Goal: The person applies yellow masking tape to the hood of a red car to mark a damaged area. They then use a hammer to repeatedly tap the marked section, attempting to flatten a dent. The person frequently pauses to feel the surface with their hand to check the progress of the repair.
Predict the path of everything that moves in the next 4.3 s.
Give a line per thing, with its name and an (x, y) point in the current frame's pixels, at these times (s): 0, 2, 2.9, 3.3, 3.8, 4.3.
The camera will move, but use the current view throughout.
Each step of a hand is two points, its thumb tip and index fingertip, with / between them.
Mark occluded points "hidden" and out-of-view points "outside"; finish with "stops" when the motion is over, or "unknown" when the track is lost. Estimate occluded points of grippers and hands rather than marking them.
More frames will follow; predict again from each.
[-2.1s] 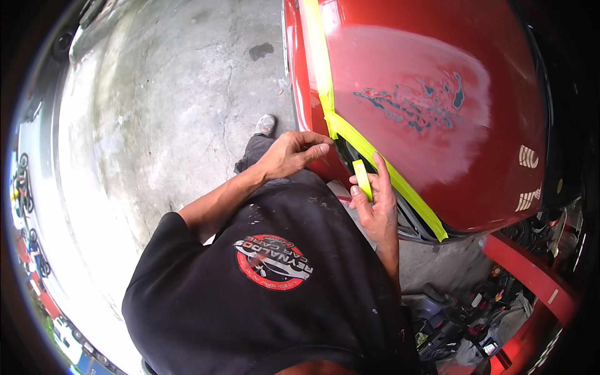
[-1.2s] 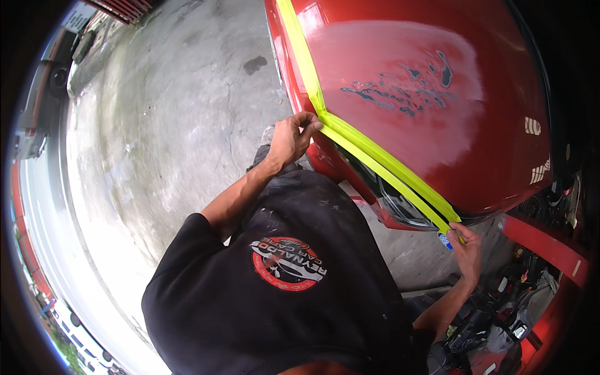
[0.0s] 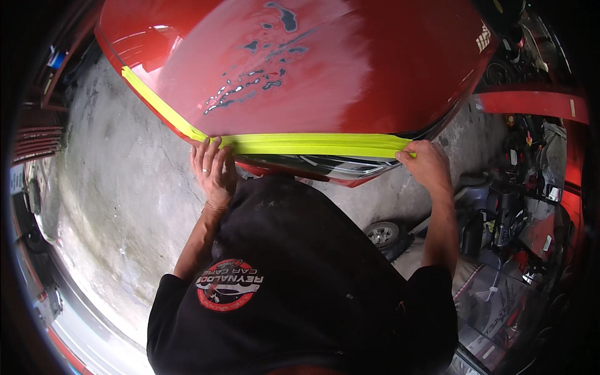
yellow masking tape roll: (411, 155) hidden (447, 177) (452, 142) (246, 169) (214, 172)
left hand: (230, 152)/(226, 143) (387, 173)/(401, 153) (350, 172)/(369, 151) (253, 164)/(233, 138) (232, 172)/(235, 157) (151, 122)/(154, 122)
right hand: (402, 154)/(406, 155) (407, 155)/(410, 154) (451, 169)/(453, 171) (455, 137)/(461, 132) (241, 183)/(232, 141) (205, 180)/(212, 150)

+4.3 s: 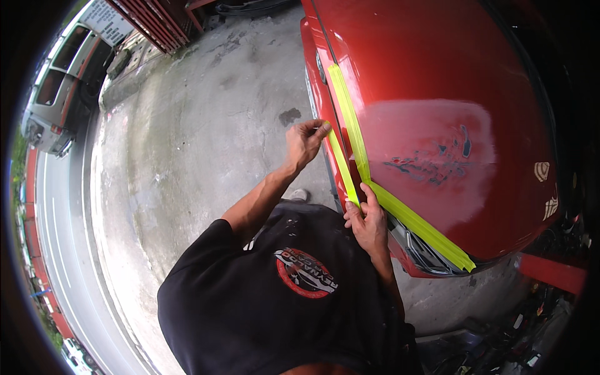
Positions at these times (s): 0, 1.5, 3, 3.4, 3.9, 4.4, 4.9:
yellow masking tape roll: (354, 203) hidden hidden hidden hidden (344, 217) (339, 248)
left hand: (327, 125)/(324, 126) (352, 179)/(351, 134) (359, 180)/(354, 135) (361, 186)/(354, 128) (363, 204)/(370, 162) (362, 201)/(369, 170) (367, 204)/(377, 176)
right hand: (347, 205)/(360, 187) (365, 211)/(367, 211) (367, 206)/(367, 210) (367, 206)/(367, 209) (366, 209)/(365, 212) (363, 213)/(356, 213) (336, 250)/(336, 253)

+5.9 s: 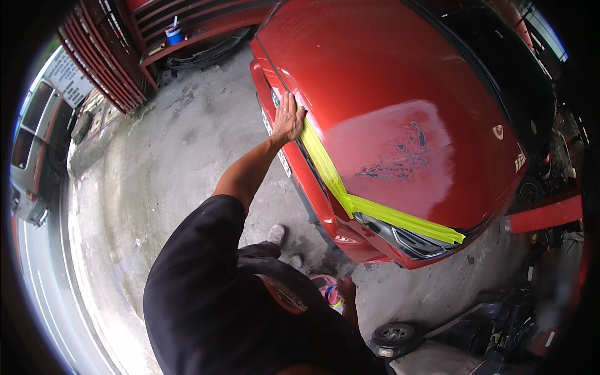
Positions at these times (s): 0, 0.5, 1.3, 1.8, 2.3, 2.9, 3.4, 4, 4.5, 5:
yellow masking tape roll: (337, 305) hidden hidden (256, 294) (255, 285) (256, 297) (268, 292) (262, 295) stops
left hand: (299, 107)/(286, 95) (245, 244)/(252, 240) (402, 167)/(415, 136) (425, 167)/(435, 137) (345, 203)/(367, 168) unknown
right hand: (337, 279)/(338, 278) (310, 281)/(314, 279) (262, 289)/(268, 288) (265, 288)/(266, 291) (264, 272)/(270, 272) (266, 287)/(270, 288) (276, 281)/(281, 281) (271, 284)/(276, 283) (276, 288)/(278, 287) (273, 284)/(276, 283)

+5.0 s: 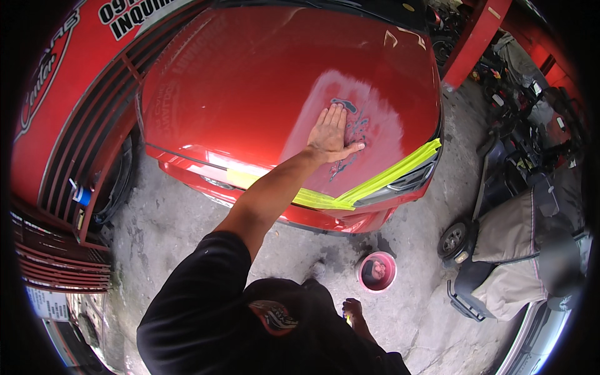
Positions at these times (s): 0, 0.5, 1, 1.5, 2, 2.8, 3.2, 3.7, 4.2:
yellow masking tape roll: (348, 319) (302, 295) (232, 249) (162, 229) (115, 191) (96, 174) (99, 179) hidden hidden
left hand: (361, 146)/(342, 109) (299, 275)/(301, 268) (222, 242)/(233, 251) (156, 231)/(161, 234) (127, 255)/(134, 260) (88, 225)/(93, 230) (119, 217)/(127, 218) (121, 223)/(130, 228) (181, 267)/(191, 266)
right hand: (343, 303)/(344, 299) (330, 291)/(337, 283) (229, 235)/(227, 228) (164, 227)/(165, 225) (115, 193)/(119, 191) (97, 175)/(97, 176) (99, 178)/(99, 176) (112, 242)/(116, 244) (165, 318)/(164, 319)

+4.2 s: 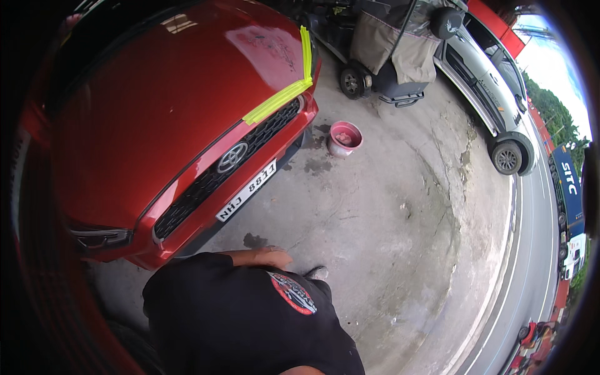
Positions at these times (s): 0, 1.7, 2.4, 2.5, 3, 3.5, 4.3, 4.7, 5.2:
hammer with yellow and black handle: hidden hidden (246, 26) (246, 26) (246, 26) (245, 27) (247, 5) outside (266, 3)
left hand: (286, 274)/(286, 264) (326, 51)/(323, 54) (269, 9)/(266, 12) (271, 11)/(267, 14) (249, 11)/(248, 15) (256, 20)/(251, 23) (253, 11)/(256, 14) (257, 2)/(259, 6) (270, 7)/(273, 10)
right hand: (334, 334)/(334, 338) (324, 32)/(322, 33) (303, 30)/(306, 32) (291, 22)/(294, 24) (260, 10)/(261, 11) (251, 32)/(251, 31) (248, 10)/(248, 12) (252, 5)/(254, 6) (266, 9)/(263, 13)

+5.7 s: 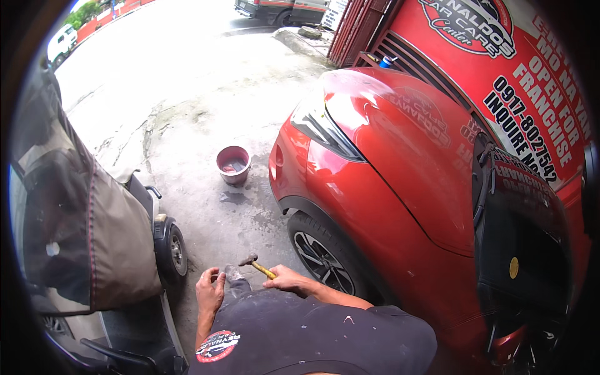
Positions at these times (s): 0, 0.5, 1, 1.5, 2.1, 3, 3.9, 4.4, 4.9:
hammer with yellow and black handle: (265, 272) (229, 148) (227, 80) (243, 83) (255, 99) (328, 52) (330, 55) (323, 52) (359, 69)
left hand: (223, 274)/(216, 270) (201, 146)/(200, 146) (196, 81)/(199, 89) (246, 63)/(245, 65) (332, 82)/(351, 82) (341, 82)/(365, 87) (347, 85)/(371, 90) (349, 85)/(373, 90) (339, 80)/(362, 85)
right hand: (263, 286)/(270, 284) (227, 162)/(229, 166) (222, 91)/(223, 97) (239, 92)/(235, 99) (248, 109)/(245, 113) (315, 67)/(316, 73) (318, 70)/(318, 76) (310, 68)/(310, 74) (349, 79)/(360, 79)

